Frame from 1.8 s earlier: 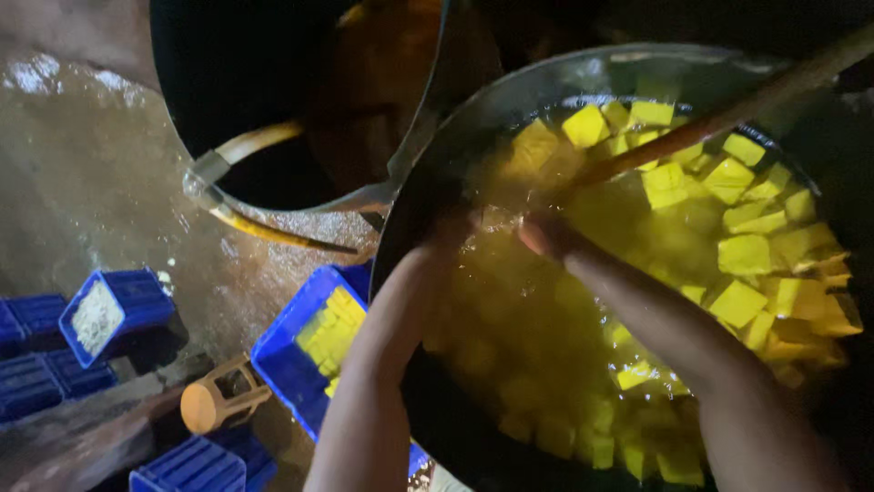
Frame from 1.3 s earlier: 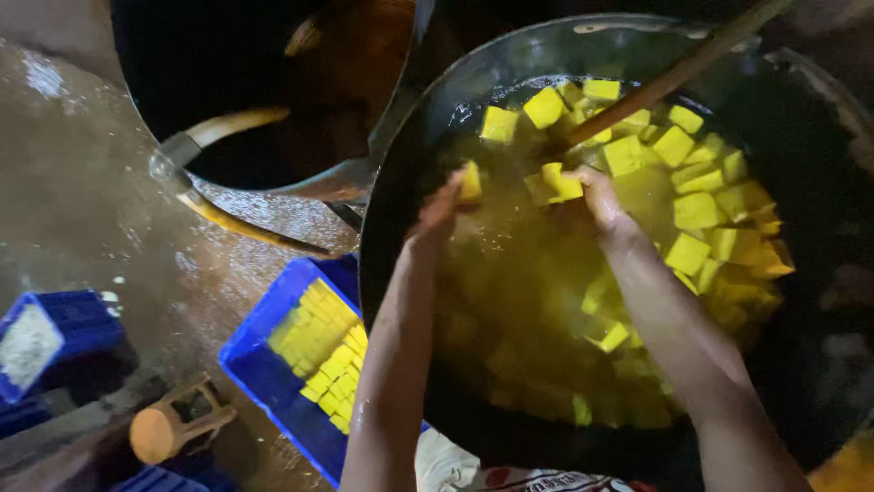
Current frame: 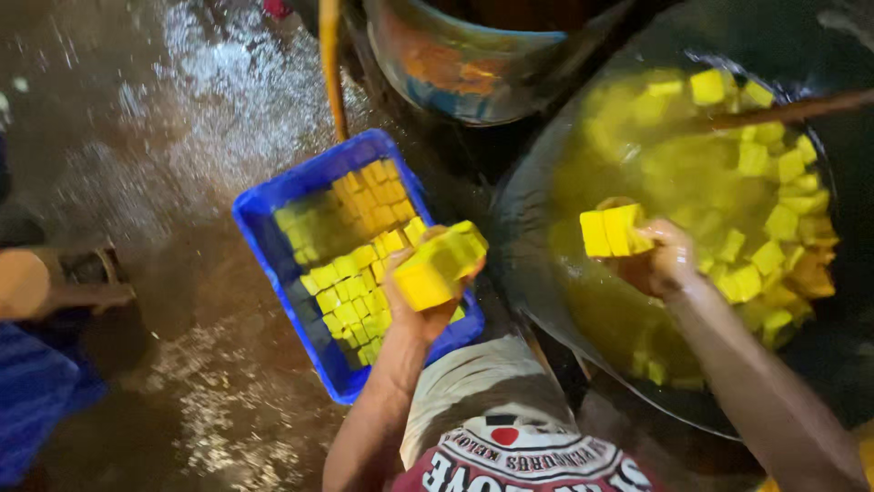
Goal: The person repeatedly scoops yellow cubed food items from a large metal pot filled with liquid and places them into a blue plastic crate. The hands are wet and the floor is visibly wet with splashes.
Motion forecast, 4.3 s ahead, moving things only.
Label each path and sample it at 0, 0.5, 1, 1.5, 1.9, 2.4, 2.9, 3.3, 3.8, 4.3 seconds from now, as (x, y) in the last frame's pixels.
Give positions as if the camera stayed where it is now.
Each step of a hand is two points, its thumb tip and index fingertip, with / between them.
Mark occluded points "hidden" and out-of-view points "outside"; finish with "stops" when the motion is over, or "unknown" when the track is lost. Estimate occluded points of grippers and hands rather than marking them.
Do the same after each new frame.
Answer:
bunch of yellow tofu cubes: (440, 265) (432, 246) (399, 290) hidden hidden hidden hidden hidden hidden hidden
bunch of yellow tofu cubes: hidden hidden hidden hidden hidden hidden (681, 167) (718, 156) (488, 211) (418, 290)
left hand: (410, 246)/(445, 233) (404, 224)/(431, 208) (428, 288)/(424, 284) (416, 227)/(411, 217) (680, 201)/(684, 190) (669, 163)/(656, 156) (694, 151)/(678, 139) (711, 140)/(728, 136) (488, 180)/(494, 163) (364, 270)/(411, 248)
right hand: (639, 230)/(605, 207) (418, 245)/(400, 229) (363, 262)/(381, 240) (684, 249)/(690, 245) (652, 311)/(652, 316) (735, 174)/(734, 155) (785, 174)/(764, 154) (720, 208)/(739, 198) (698, 266)/(708, 246) (675, 175)/(683, 161)

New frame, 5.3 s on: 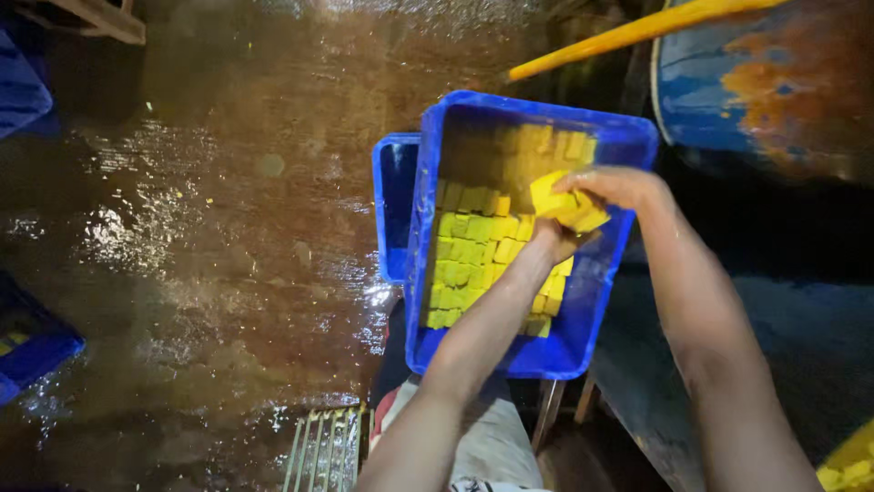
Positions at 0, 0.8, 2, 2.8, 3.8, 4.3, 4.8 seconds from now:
bunch of yellow tofu cubes: hidden hidden hidden outside (708, 315) (486, 148) hidden
left hand: (556, 189)/(580, 188) (626, 178)/(633, 133) (803, 234)/(788, 230) outside (675, 259)/(692, 235) (476, 194)/(501, 199) (481, 143)/(468, 129)
right hand: (563, 180)/(551, 192) (860, 388)/outside (863, 303)/(868, 277) outside (749, 388)/(774, 342) (473, 145)/(481, 154) (642, 243)/(661, 206)

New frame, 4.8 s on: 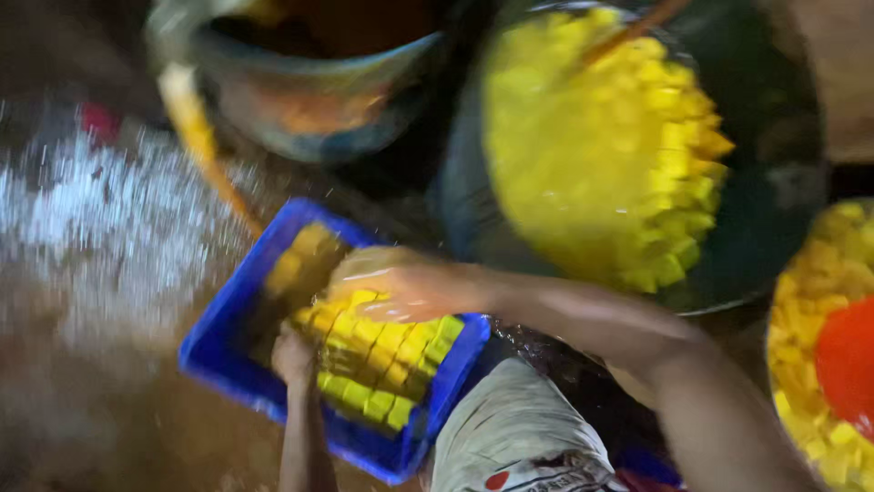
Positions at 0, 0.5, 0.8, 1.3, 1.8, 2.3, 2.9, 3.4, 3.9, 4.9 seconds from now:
bunch of yellow tofu cubes: hidden hidden hidden hidden hidden (565, 32) (457, 217) (412, 234) hidden hidden
left hand: (310, 311)/(300, 311) (609, 202)/(608, 175) (585, 207)/(577, 189) (561, 99)/(546, 100) (534, 84)/(541, 92) (533, 18)/outside (422, 209)/(438, 191) (400, 235)/(414, 213) (406, 283)/(402, 283) (587, 139)/(584, 128)
right hand: (380, 297)/(360, 275) (656, 249)/(640, 233) (649, 139)/(634, 120) (652, 95)/(626, 81) (613, 107)/(591, 116) (503, 21)/(507, 0) (612, 87)/(572, 70) (398, 233)/(398, 240) (366, 262)/(364, 241) (618, 62)/(607, 54)

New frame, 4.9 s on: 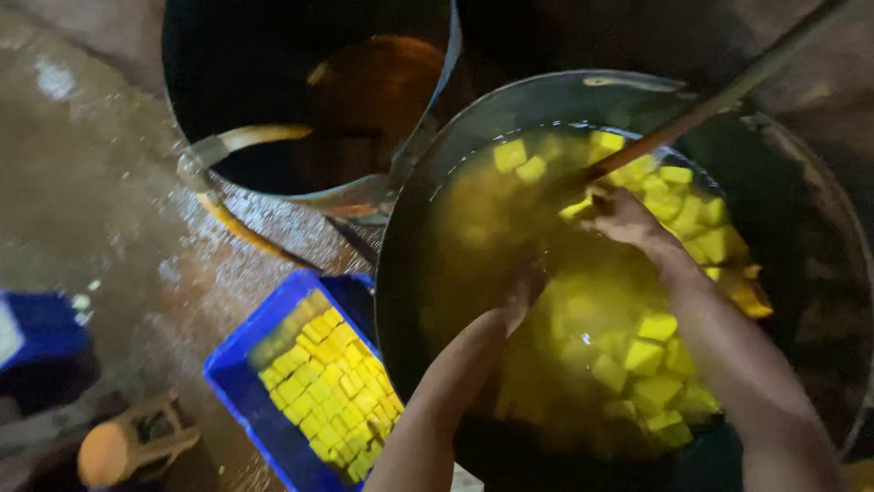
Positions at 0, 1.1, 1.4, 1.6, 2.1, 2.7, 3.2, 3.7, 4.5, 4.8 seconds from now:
bunch of yellow tofu cubes: hidden hidden (466, 204) (460, 211) (429, 243) (353, 355) (350, 335) hidden hidden hidden
left hand: (544, 283)/(548, 269) (489, 211)/(499, 213) (459, 188)/(474, 190) (466, 198)/(452, 189) (399, 226)/(425, 217) (326, 347)/(340, 326) (328, 339)/(335, 348) (293, 305)/(295, 306) (546, 244)/(542, 226) (549, 226)/(547, 222)
right hand: (576, 213)/(574, 200) (504, 181)/(512, 157) (501, 194)/(502, 180) (537, 171)/(515, 168) (510, 211)/(509, 198) (433, 334)/(417, 303) (348, 316)/(331, 328) (366, 371)/(367, 359) (571, 248)/(558, 244) (576, 238)/(557, 237)

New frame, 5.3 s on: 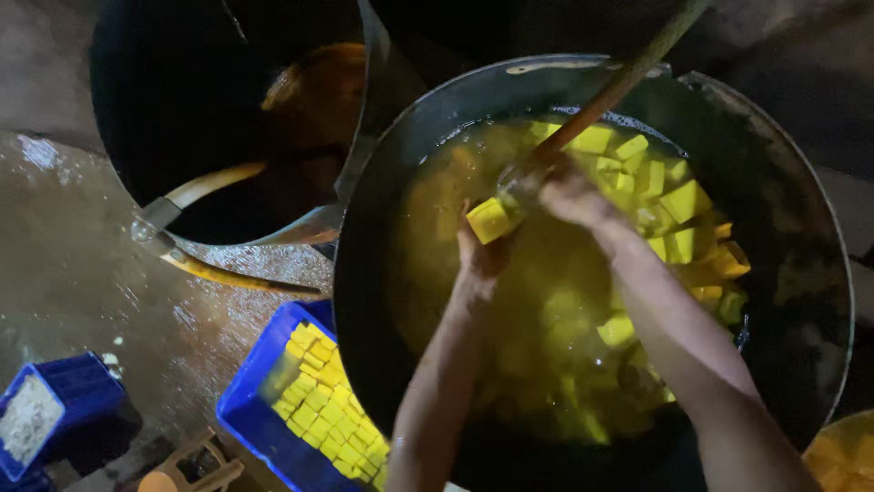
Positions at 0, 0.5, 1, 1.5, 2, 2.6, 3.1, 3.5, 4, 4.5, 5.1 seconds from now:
bunch of yellow tofu cubes: (493, 219) (347, 294) (320, 410) (312, 416) hidden hidden hidden hidden hidden hidden hidden
bunch of yellow tofu cubes: hidden hidden hidden hidden hidden hidden hidden hidden (497, 226) (335, 389) (344, 443)
left hand: (471, 205)/(495, 199) (306, 284)/(335, 269) (286, 412)/(305, 391) (308, 429)/(316, 427) (334, 451)/(322, 442) (514, 376)/(531, 357) (539, 343)/(562, 336) (555, 240)/(559, 233) (462, 214)/(493, 201) (284, 372)/(314, 356) (310, 441)/(327, 418)
right hand: (537, 189)/(523, 173) (532, 180)/(536, 145) (376, 400)/(359, 353) (309, 401)/(306, 423) (328, 420)/(331, 424) (620, 355)/(621, 316) (607, 240)/(609, 217) (625, 215)/(615, 213) (532, 256)/(530, 231) (548, 311)/(554, 286) (407, 431)/(386, 391)

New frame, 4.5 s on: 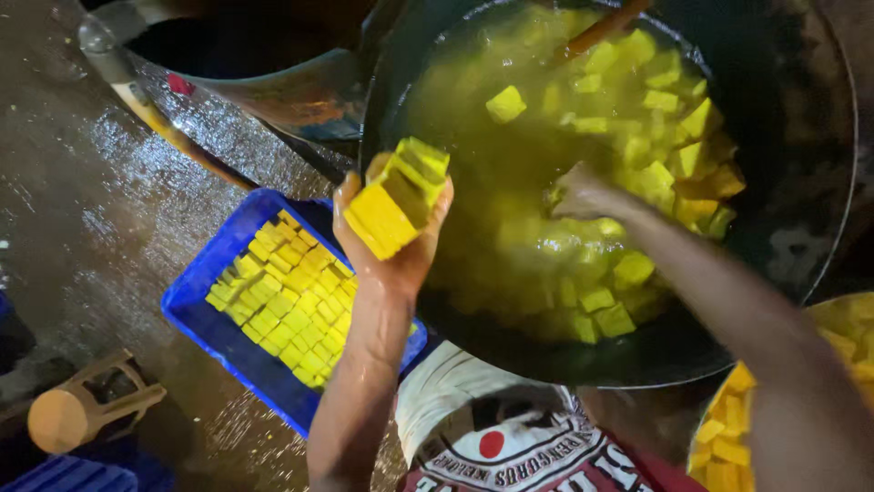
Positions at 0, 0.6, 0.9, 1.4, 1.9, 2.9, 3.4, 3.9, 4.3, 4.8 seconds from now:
bunch of yellow tofu cubes: (397, 198) (365, 292) (386, 318) (381, 363) hidden hidden hidden hidden hidden hidden
bunch of yellow tofu cubes: hidden hidden hidden hidden hidden (509, 117) (510, 134) (530, 86) (336, 233) (324, 312)
left hand: (343, 172)/(382, 155) (328, 289)/(347, 269) (362, 304)/(376, 281) (370, 413)/(382, 408) (336, 308)/(333, 319) (512, 115)/(504, 109) (513, 98)/(520, 106) (493, 72)/(523, 55) (289, 221)/(316, 189) (279, 309)/(305, 273)
right hand: (555, 213)/(562, 193) (455, 260)/(428, 231) (376, 345)/(350, 316) (377, 379)/(381, 350) (539, 241)/(533, 231) (536, 115)/(539, 114) (603, 96)/(586, 92) (618, 50)/(624, 27) (571, 107)/(561, 98) (507, 160)/(505, 146)

